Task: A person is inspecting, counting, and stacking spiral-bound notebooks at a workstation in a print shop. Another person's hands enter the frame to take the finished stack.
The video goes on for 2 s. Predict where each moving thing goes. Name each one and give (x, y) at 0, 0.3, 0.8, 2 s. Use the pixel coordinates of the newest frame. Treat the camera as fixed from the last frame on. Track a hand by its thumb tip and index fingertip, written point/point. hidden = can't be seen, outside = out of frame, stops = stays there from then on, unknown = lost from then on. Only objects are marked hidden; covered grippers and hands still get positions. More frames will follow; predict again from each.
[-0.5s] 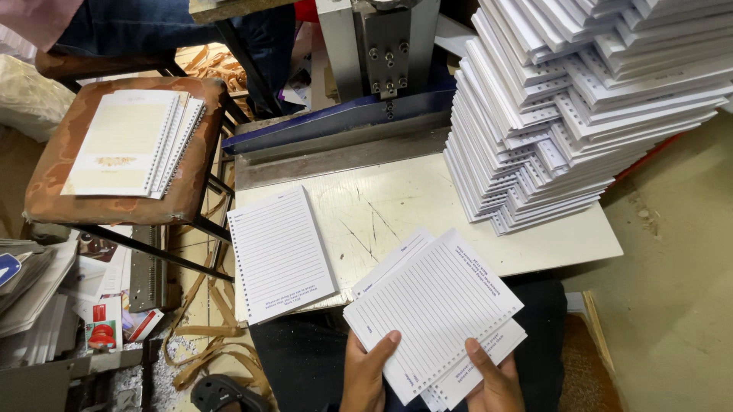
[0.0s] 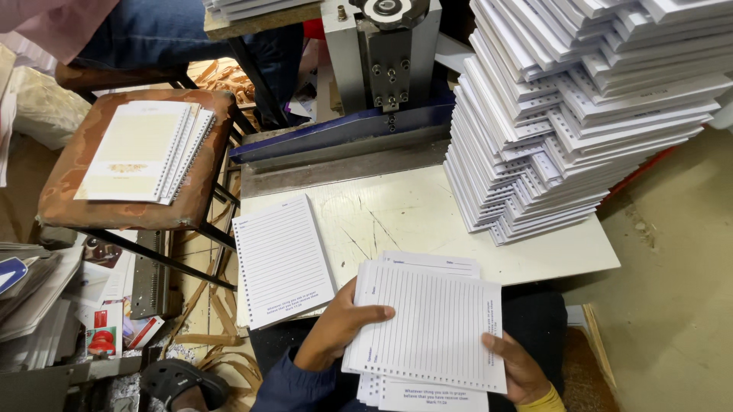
bundle of punched lined notebook pages: (426, 328) (438, 315) (426, 323) outside
left hand: (395, 318)/(391, 286) (361, 287)/(385, 276) (398, 338)/(372, 317) outside
right hand: (485, 345)/(465, 323) (485, 343)/(476, 312) (466, 361)/(444, 336) unknown

